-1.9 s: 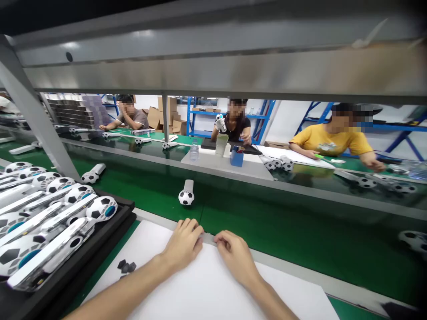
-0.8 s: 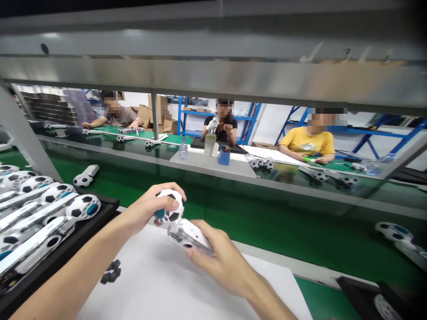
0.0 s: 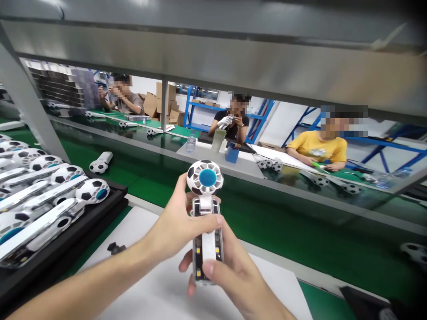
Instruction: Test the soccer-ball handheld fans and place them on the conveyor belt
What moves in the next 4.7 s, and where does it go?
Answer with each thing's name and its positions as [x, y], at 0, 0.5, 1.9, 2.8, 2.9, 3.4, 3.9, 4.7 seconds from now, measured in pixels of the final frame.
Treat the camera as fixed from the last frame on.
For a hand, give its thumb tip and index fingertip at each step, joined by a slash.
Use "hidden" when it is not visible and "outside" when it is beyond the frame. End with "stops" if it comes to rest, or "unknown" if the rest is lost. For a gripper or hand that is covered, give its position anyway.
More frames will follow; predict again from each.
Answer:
soccer-ball handheld fan: [207, 224] [206, 223] [215, 220] stops
left hand: [224, 214]/[205, 185] [220, 225]/[209, 188] [217, 233]/[215, 195] [182, 182]/[188, 181] [184, 181]/[190, 179] [218, 220]/[212, 206] [213, 213]/[212, 208] [215, 220]/[207, 219]
right hand: [200, 254]/[196, 207] [206, 261]/[201, 206] [209, 251]/[215, 205] [212, 245]/[217, 204] [212, 242]/[216, 206] [212, 240]/[215, 204] [216, 239]/[216, 205] [216, 238]/[216, 203]

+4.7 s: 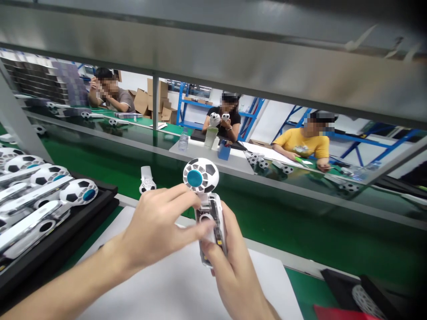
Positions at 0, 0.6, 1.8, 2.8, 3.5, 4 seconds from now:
soccer-ball handheld fan: [207, 212] [213, 208] [199, 230] [195, 246] stops
left hand: [206, 215]/[199, 214] [176, 185]/[172, 185] [192, 187]/[196, 159] [211, 211]/[205, 186] [213, 201]/[201, 180] [210, 198]/[200, 177]
right hand: [207, 232]/[208, 199] [209, 228]/[214, 198] [198, 255]/[198, 211] [195, 247]/[191, 223] [198, 246]/[194, 219] [201, 243]/[195, 213]

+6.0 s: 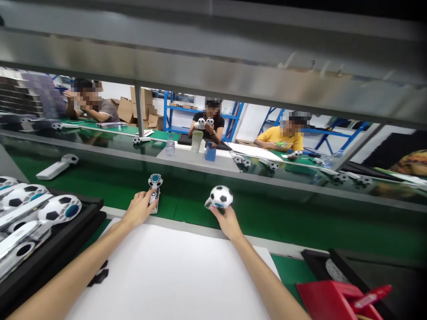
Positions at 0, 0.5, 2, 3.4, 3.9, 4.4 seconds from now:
soccer-ball handheld fan: [155, 192] [235, 210] stops
soccer-ball handheld fan: [218, 199] [188, 209] [174, 230] [177, 264] [219, 243] [213, 239]
left hand: [157, 199]/[156, 191] [172, 189]/[173, 179] [182, 199]/[174, 169] [191, 228]/[194, 189] [216, 279]/[216, 244] [215, 262]/[208, 218]
right hand: [210, 205]/[213, 200] [190, 222]/[185, 211] [172, 267]/[173, 212] [171, 268]/[164, 256] [202, 218]/[205, 216] [200, 216]/[206, 207]

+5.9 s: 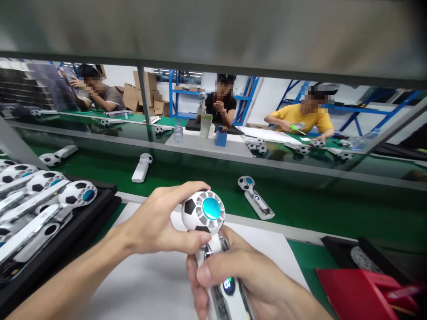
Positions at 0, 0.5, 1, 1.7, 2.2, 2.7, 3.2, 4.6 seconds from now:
soccer-ball handheld fan: [217, 262] hidden hidden [237, 184] [306, 208] stops
soccer-ball handheld fan: [142, 167] [142, 167] [142, 167] [148, 165] [207, 172] [249, 230] [253, 243] [237, 227]
left hand: [207, 237]/[211, 194] [174, 181]/[175, 174] [160, 188]/[157, 178] [155, 178]/[151, 172] [194, 187]/[191, 169] [231, 240]/[228, 212] [207, 226]/[212, 218] [236, 254]/[233, 212]

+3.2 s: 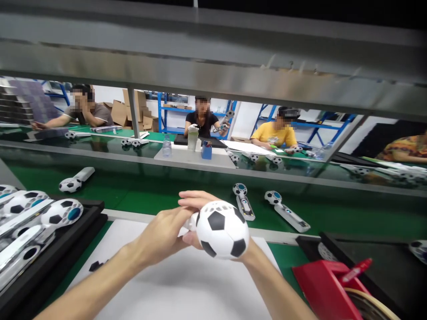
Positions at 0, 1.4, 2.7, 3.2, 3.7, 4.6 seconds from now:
soccer-ball handheld fan: [212, 228] [210, 224] hidden [225, 197] [219, 195] [216, 204]
soccer-ball handheld fan: [76, 180] [76, 180] [76, 180] [105, 184] [117, 187] [148, 220]
left hand: [192, 233]/[197, 225] [215, 252]/[213, 218] [143, 197]/[139, 190] [132, 198]/[124, 184] [133, 197]/[128, 187] [149, 167]/[157, 182]
right hand: [186, 250]/[182, 210] [196, 205]/[192, 203] unknown

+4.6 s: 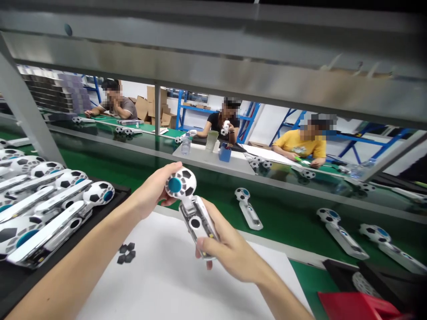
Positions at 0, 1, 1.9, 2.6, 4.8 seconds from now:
left hand: [184, 162]/[187, 178] [199, 186]/[197, 152] [188, 181]/[196, 150] [186, 177]/[197, 153] [195, 182]/[196, 185]
right hand: [198, 240]/[191, 199] [239, 218]/[223, 234] [233, 240]/[212, 219] [210, 239]/[208, 197] unknown

